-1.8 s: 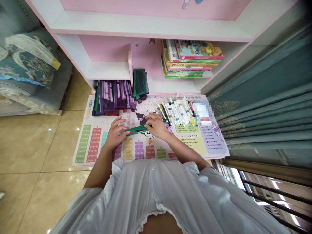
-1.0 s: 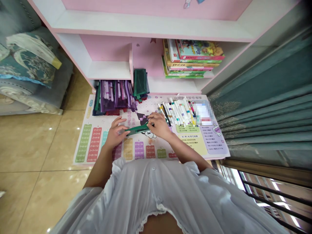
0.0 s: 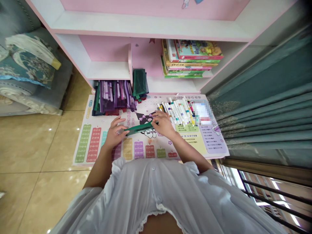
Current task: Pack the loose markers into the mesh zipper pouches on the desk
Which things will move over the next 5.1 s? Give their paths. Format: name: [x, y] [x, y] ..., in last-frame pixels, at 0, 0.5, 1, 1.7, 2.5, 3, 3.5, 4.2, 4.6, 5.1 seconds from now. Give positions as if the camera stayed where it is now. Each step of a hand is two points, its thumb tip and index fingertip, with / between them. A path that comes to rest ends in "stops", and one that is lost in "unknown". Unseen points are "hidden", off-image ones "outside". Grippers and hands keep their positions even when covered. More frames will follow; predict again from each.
right hand: [152, 122]/[153, 127] [154, 122]/[155, 126] [156, 121]/[157, 125] [158, 120]/[159, 124] [161, 120]/[162, 123] [162, 120]/[163, 123] [163, 119]/[164, 122] [167, 118]/[167, 121] stops

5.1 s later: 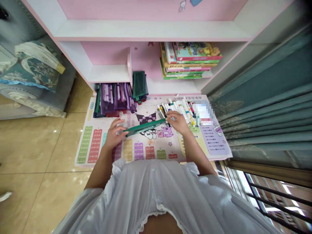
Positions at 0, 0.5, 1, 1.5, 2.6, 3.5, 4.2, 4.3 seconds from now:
green mesh zipper pouch: [145, 127] [144, 126] [146, 127] [152, 125] [108, 99] [111, 97] stops
left hand: [128, 131]/[126, 131] [128, 131]/[125, 131] [135, 132]/[132, 131] [140, 129]/[139, 131] [103, 99]/[104, 105] [105, 96]/[105, 98] [140, 93]/[132, 91] [140, 92]/[132, 90]

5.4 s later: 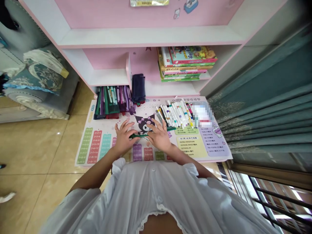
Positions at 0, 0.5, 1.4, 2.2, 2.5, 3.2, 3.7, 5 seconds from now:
left hand: [139, 136]/[136, 134] [136, 136]/[134, 136] [132, 138]/[127, 137] stops
right hand: [146, 135]/[148, 136] [137, 135]/[140, 135] [130, 134]/[130, 135] [135, 133]/[135, 136] [135, 133]/[135, 136] [137, 133]/[137, 135] [139, 132]/[139, 134] [143, 131]/[143, 133]

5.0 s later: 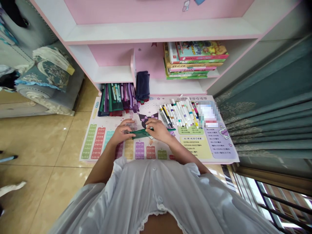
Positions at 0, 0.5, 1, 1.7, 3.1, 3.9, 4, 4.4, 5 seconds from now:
right hand: [147, 129]/[146, 131] [149, 129]/[149, 131] [152, 128]/[151, 131] [156, 127]/[156, 130] [164, 125]/[164, 128] [168, 124]/[169, 127] [169, 124]/[169, 126] [170, 124]/[170, 126] [173, 123]/[173, 126]

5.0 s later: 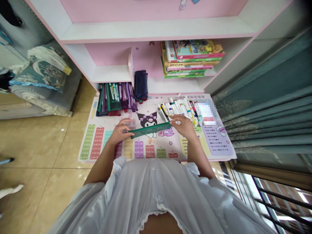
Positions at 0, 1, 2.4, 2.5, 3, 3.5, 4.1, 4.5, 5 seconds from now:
green mesh zipper pouch: [151, 129] [145, 119] [147, 126] stops
dark gray marker: hidden [160, 114] [159, 113] [158, 112] [149, 117] [144, 121] hidden hidden hidden
left hand: [134, 134]/[128, 134] [134, 133]/[130, 138] [141, 123]/[140, 126] stops
right hand: [171, 122]/[172, 125] [157, 117]/[159, 118] [159, 117]/[160, 116] [159, 118]/[159, 117] [151, 121]/[152, 124] [146, 128]/[147, 128] [155, 116]/[156, 117] [164, 116]/[166, 116] [165, 117]/[167, 115]

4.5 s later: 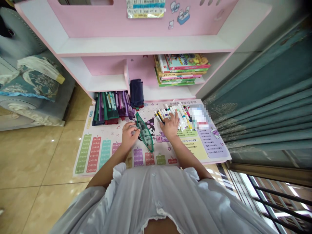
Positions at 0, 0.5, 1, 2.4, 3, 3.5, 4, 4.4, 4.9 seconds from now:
white marker with yellow band: hidden [166, 115] [153, 119] [144, 134] stops
gray marker: hidden hidden [157, 118] [158, 120] [143, 127] [144, 127] hidden hidden hidden
black marker: [161, 118] [161, 118] [161, 118] [161, 118] [161, 118] [161, 118] [161, 119] [161, 119] [150, 124]
right hand: [161, 122]/[163, 122] [163, 123]/[163, 121] [155, 127]/[156, 129] [159, 125]/[161, 124] [148, 132]/[149, 135] [144, 136]/[146, 136] [160, 123]/[161, 123] [163, 124]/[163, 124] [151, 129]/[152, 132]

